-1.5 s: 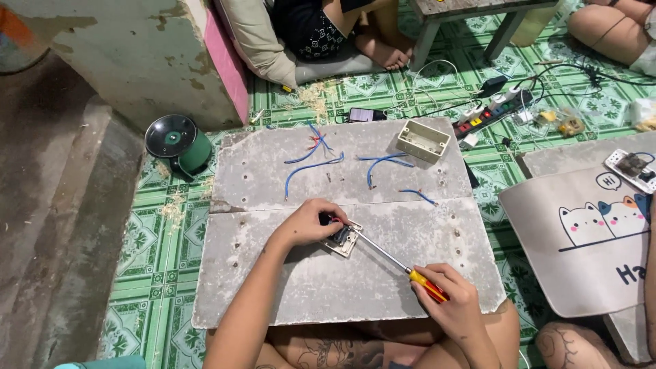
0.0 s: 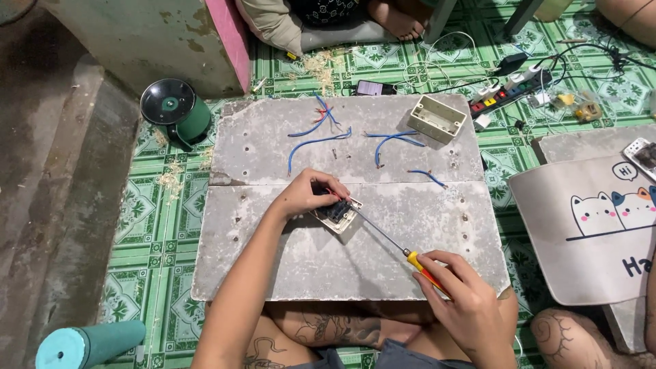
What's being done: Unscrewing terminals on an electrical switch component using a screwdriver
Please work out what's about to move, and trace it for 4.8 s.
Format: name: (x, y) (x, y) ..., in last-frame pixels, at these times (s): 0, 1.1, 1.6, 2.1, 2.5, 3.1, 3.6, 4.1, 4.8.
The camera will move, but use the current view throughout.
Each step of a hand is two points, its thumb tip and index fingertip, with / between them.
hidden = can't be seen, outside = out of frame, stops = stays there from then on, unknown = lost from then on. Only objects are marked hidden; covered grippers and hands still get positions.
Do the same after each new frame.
right hand: (422, 276)/(419, 256) (422, 275)/(418, 250) (419, 271)/(418, 244) (420, 268)/(420, 246) (419, 264)/(418, 242) (419, 264)/(421, 232) (419, 264)/(420, 238) (422, 263)/(425, 233) (430, 259)/(427, 241)

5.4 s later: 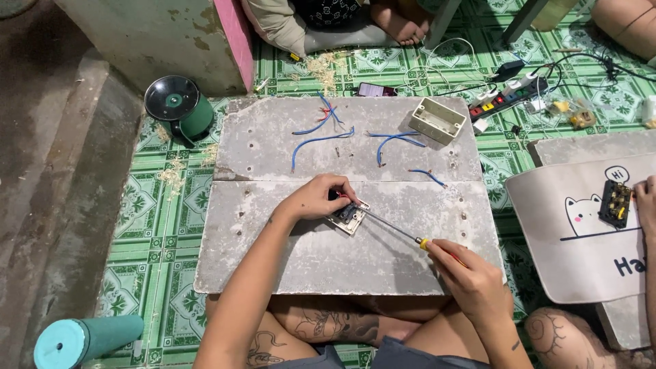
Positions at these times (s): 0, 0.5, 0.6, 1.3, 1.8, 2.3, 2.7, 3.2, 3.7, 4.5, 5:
left hand: (348, 201)/(353, 204) (350, 198)/(354, 202) (351, 198)/(354, 201) (352, 196)/(354, 200) (351, 198)/(353, 202) (351, 197)/(353, 201) (351, 198)/(353, 201) (352, 198)/(352, 202) (352, 199)/(354, 202) (352, 199)/(355, 202) (352, 189)/(351, 190)

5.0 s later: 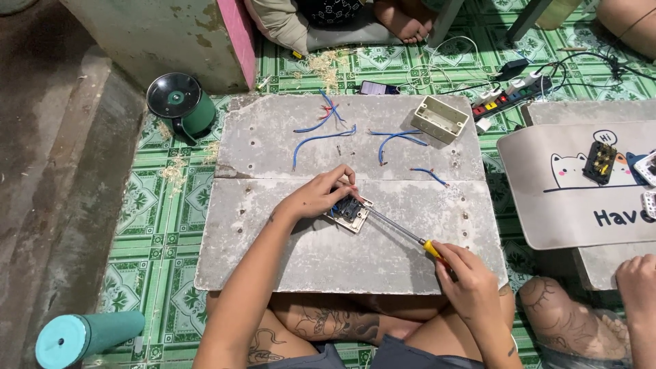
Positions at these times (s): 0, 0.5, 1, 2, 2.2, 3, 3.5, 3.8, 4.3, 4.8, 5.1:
left hand: (353, 188)/(352, 188) (352, 202)/(362, 199) (354, 211)/(361, 201) (351, 205)/(360, 200) stops
right hand: (441, 261)/(434, 243) (440, 260)/(434, 243) (439, 259)/(433, 242) (440, 257)/(433, 241) (439, 256)/(433, 240) (443, 246)/(437, 228) (438, 250)/(431, 233) (439, 256)/(434, 231) (440, 253)/(436, 230) (442, 253)/(437, 231) (436, 255)/(439, 225)

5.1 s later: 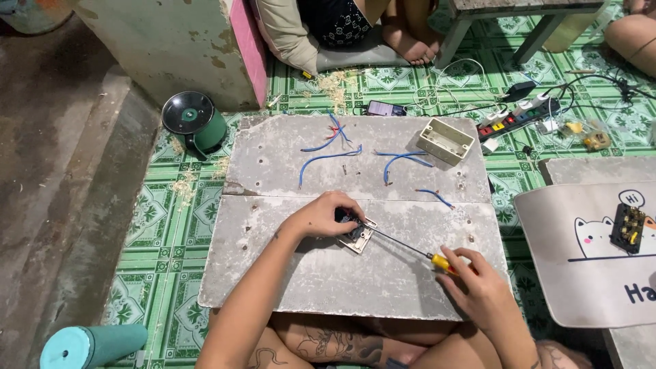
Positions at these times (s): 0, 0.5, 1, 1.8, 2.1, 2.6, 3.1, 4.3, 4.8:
screwdriver with yellow and red handle: (416, 250) (415, 249) (415, 250) (416, 253) (414, 252) (420, 232) (426, 251) (417, 259) (426, 240)
right hand: (441, 279)/(444, 248) (449, 275)/(445, 250) (451, 276)/(439, 255) (441, 278)/(442, 256) (446, 276)/(441, 259) (438, 259)/(445, 241) (446, 275)/(445, 260) (441, 282)/(436, 267) (442, 263)/(443, 248)

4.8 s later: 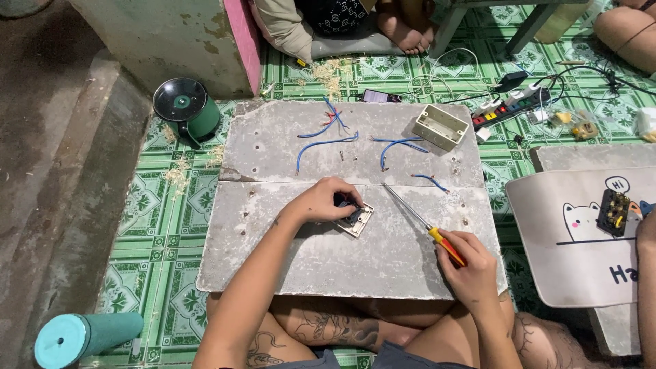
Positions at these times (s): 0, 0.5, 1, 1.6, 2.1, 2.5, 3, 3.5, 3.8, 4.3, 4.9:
screwdriver with yellow and red handle: (423, 223) (415, 205) (415, 205) (415, 205) (415, 205) (415, 205) (418, 218) (407, 269) (406, 277) (436, 283) (393, 301)
left hand: (352, 208)/(361, 208) (358, 210)/(364, 205) (359, 210)/(365, 203) (358, 210)/(364, 203) (358, 209)/(364, 203) (358, 207)/(365, 205) (354, 194)/(358, 190) (399, 253)/(406, 232) (396, 253)/(407, 256) (371, 260)/(391, 252) (370, 303)/(413, 290)
right hand: (439, 246)/(440, 230) (376, 217)/(374, 203) (367, 210)/(367, 207) (366, 211)/(368, 208) (380, 205)/(384, 200) (408, 176)/(406, 171) (426, 233)/(425, 218) (413, 285)/(414, 267) (410, 293)/(411, 276) (433, 291)/(435, 272) (423, 313)/(414, 294)

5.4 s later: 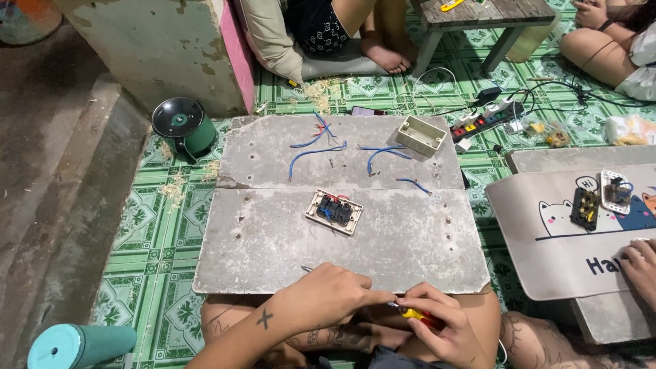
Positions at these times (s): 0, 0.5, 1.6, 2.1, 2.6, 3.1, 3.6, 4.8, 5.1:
screwdriver with yellow and red handle: (379, 299) (377, 295) (427, 214) (427, 205) (414, 209) (415, 213) (414, 221) (416, 248) (414, 253)
left hand: (356, 303)/(395, 296) (364, 300)/(391, 290) (396, 334)/(397, 327) (387, 302)/(374, 298) (387, 292)/(372, 287) (382, 299)/(367, 294) (381, 327)/(361, 334) (350, 307)/(340, 340) (350, 316)/(345, 357)
right hand: (409, 317)/(396, 302) (407, 315)/(397, 293) (431, 244)/(437, 231) (429, 231)/(440, 211) (422, 233)/(427, 219) (423, 233)/(428, 219) (424, 240)/(423, 229) (428, 263)/(427, 254) (426, 269)/(426, 259)

